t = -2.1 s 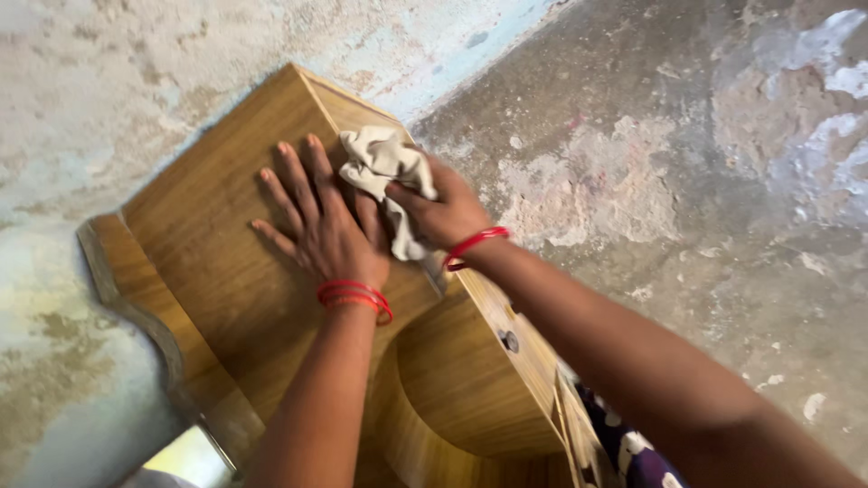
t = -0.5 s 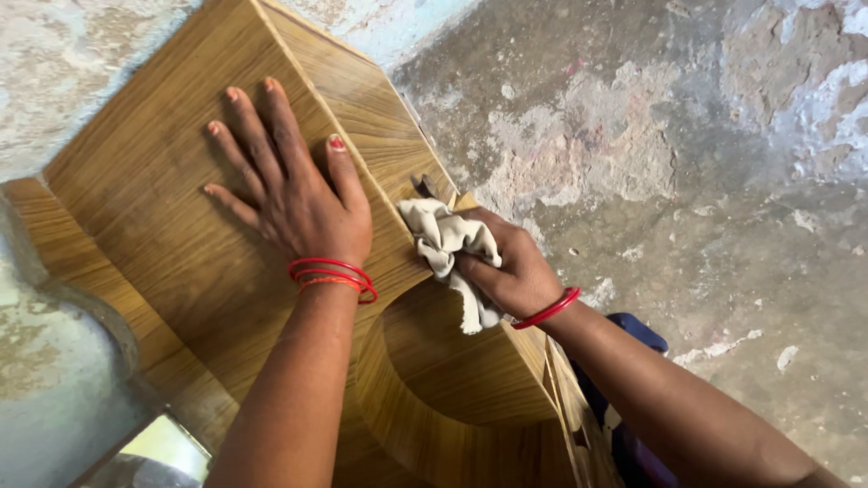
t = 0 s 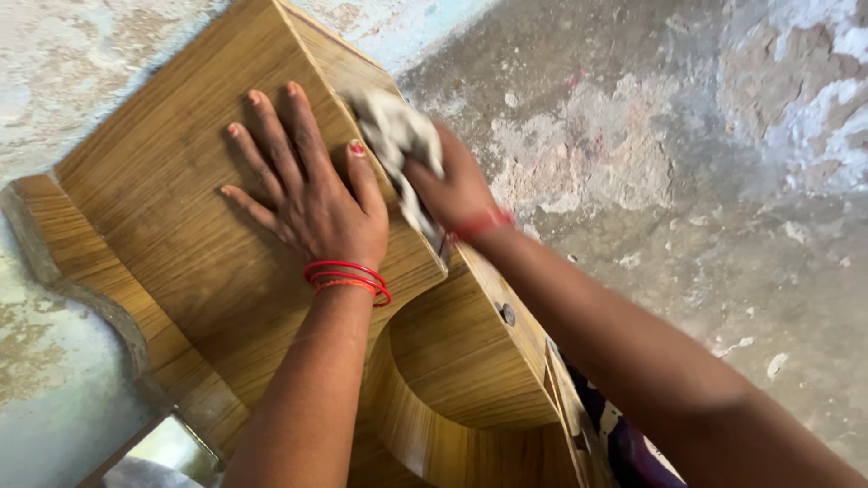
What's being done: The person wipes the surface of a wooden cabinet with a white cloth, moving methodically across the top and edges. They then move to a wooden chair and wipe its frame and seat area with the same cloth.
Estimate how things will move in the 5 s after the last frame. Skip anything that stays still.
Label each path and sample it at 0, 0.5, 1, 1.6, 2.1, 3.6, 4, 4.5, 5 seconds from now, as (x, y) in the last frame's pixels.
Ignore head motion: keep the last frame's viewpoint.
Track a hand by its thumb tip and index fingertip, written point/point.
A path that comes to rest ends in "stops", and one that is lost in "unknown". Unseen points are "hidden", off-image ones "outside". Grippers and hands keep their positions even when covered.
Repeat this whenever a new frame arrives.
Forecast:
white cloth: (401, 142) (379, 91) (451, 182) (448, 169) (476, 241) (453, 227) (337, 28) (359, 81) (438, 145)
right hand: (407, 162)/(412, 123) (386, 106)/(383, 83) (450, 189)/(447, 183) (446, 161)/(457, 162) (486, 256)/(475, 230) (458, 245)/(442, 201) (348, 49)/(342, 10) (356, 103)/(354, 65) (429, 143)/(437, 146)

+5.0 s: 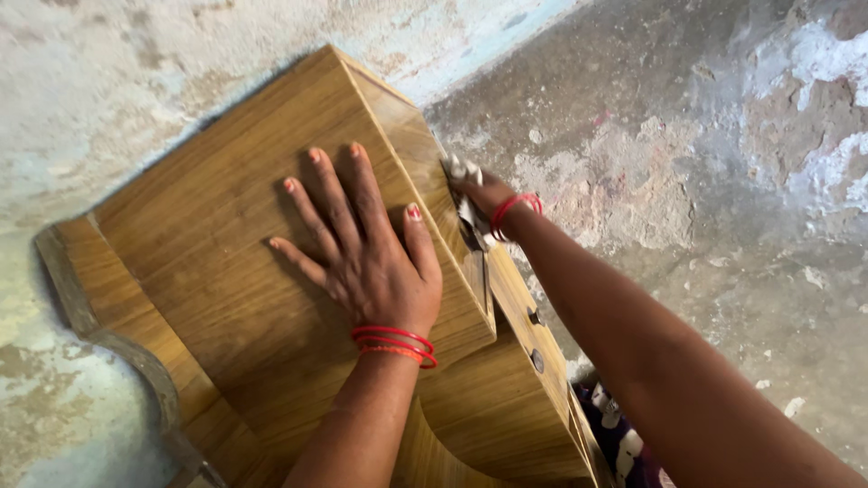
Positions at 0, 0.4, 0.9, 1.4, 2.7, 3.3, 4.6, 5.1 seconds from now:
white cloth: (462, 183) (428, 142) (502, 352) (320, 182) (312, 200) (306, 253) (356, 283) (321, 191)
left hand: (412, 209)/(347, 152) (403, 201)/(351, 146) (382, 226)/(331, 168) (334, 298)/(277, 250) (331, 293)/(282, 247) (292, 329)/(198, 291) (300, 304)/(209, 275) (304, 302)/(229, 264)
right hand: (454, 182)/(461, 183) (426, 162)/(416, 129) (537, 388)/(499, 358) (324, 259)/(276, 187) (306, 227)/(295, 168) (324, 293)/(285, 236) (369, 319)/(340, 268) (335, 230)/(323, 158)

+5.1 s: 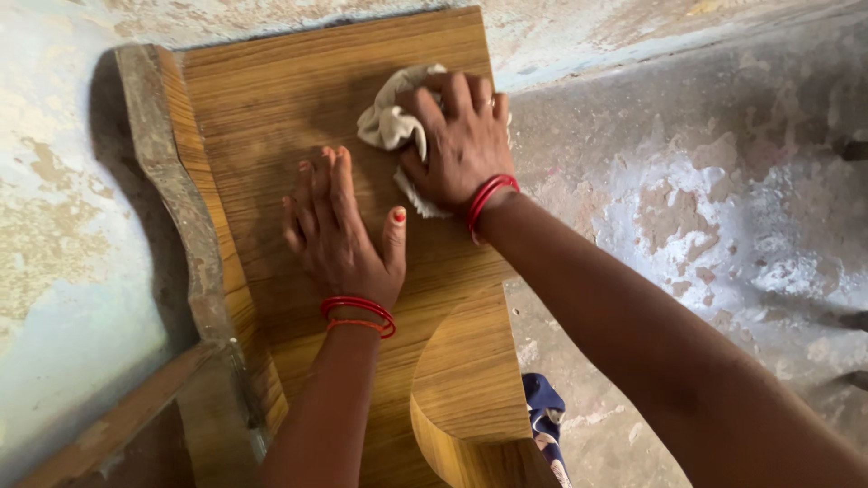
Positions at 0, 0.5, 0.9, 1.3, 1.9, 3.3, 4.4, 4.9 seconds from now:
white cloth: (407, 125) (380, 115) (327, 219) (263, 145) (309, 86) (403, 181) (419, 140) (398, 74)
left hand: (399, 200)/(339, 148) (387, 207)/(319, 156) (345, 295)/(268, 244) (365, 271)/(290, 220) (361, 250)/(323, 213) (359, 254)/(318, 198) stops
right hand: (404, 163)/(421, 98) (370, 184)/(366, 111) (339, 299)/(301, 254) (272, 214)/(220, 163) (307, 135)/(274, 78) (402, 209)/(396, 176) (425, 169)/(423, 136) (409, 106)/(409, 67)

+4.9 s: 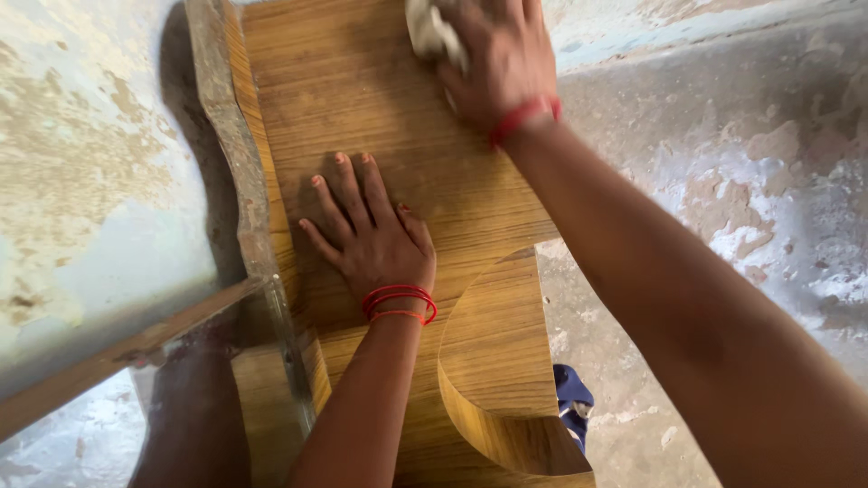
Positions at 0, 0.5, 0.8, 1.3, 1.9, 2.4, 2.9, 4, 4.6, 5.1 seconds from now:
white cloth: (441, 30) (471, 63) (400, 92) (391, 260) (460, 468) outside outside outside (524, 476) (457, 398)
left hand: (399, 209)/(361, 154) (400, 203)/(360, 151) (410, 197)/(343, 155) (399, 285)/(384, 243) outside/(445, 455) outside outside/(526, 470) outside (461, 452)/(431, 421) (452, 343)/(413, 298)
right hand: (449, 63)/(452, 22) (463, 125)/(455, 55) (403, 131)/(403, 70) (372, 336)/(363, 272) outside/(429, 474) outside outside/(506, 485) outside outside/(512, 471) (456, 388)/(455, 365)

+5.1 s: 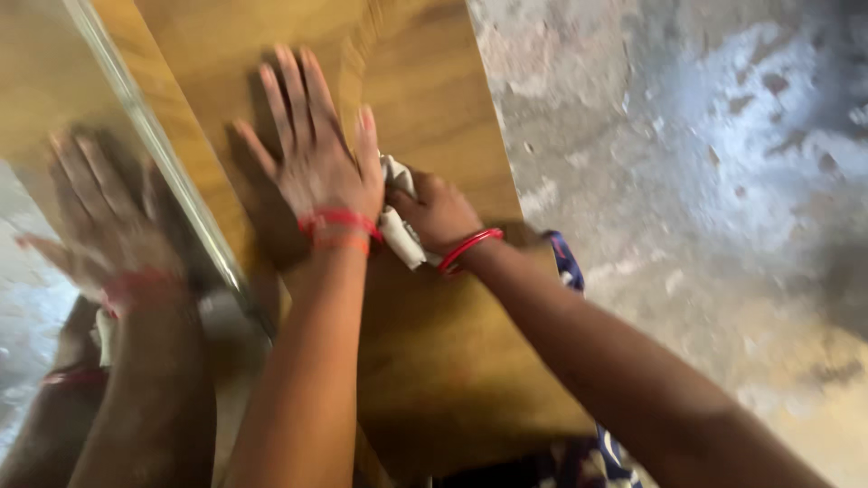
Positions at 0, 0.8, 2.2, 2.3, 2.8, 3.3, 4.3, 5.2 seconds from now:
white cloth: (397, 210) (454, 233) (468, 187) (480, 182) (393, 112) (494, 198) (403, 48) (441, 222)
left hand: (362, 119)/(301, 64) (365, 123)/(301, 69) (371, 122)/(302, 65) (375, 122)/(306, 64) (379, 120)/(305, 64) (374, 118)/(304, 61) (379, 125)/(305, 67) (375, 115)/(305, 59)
right hand: (391, 195)/(393, 177) (465, 243)/(426, 209) (482, 178)/(447, 169) (481, 168)/(456, 146) (399, 143)/(385, 123) (497, 229)/(476, 224) (415, 93)/(398, 36) (455, 239)/(424, 194)

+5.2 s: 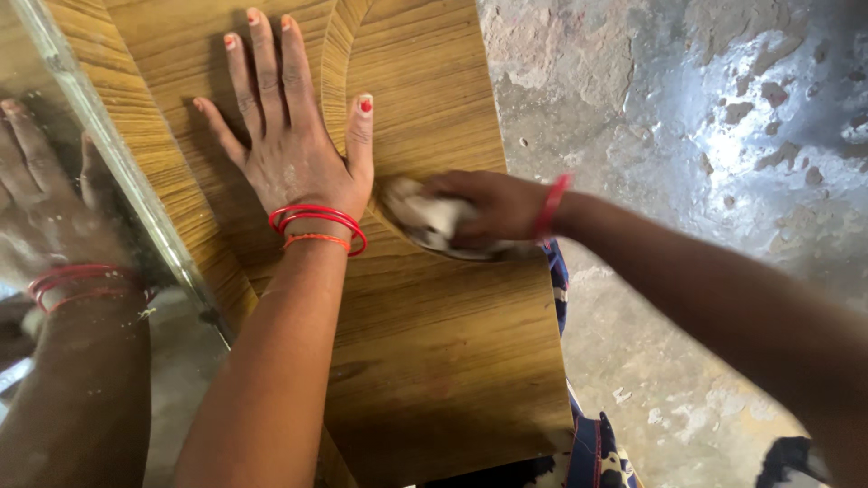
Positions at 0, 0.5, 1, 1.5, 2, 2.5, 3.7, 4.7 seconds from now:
white cloth: (431, 220) (357, 96) (451, 200) (444, 64) (420, 69) (460, 182) (367, 53) (419, 6)
right hand: (446, 239)/(415, 188) (361, 134)/(375, 74) (469, 211)/(438, 194) (472, 81)/(451, 56) (442, 86)/(427, 59) (454, 192)/(429, 182) (366, 97)/(378, 53) outside

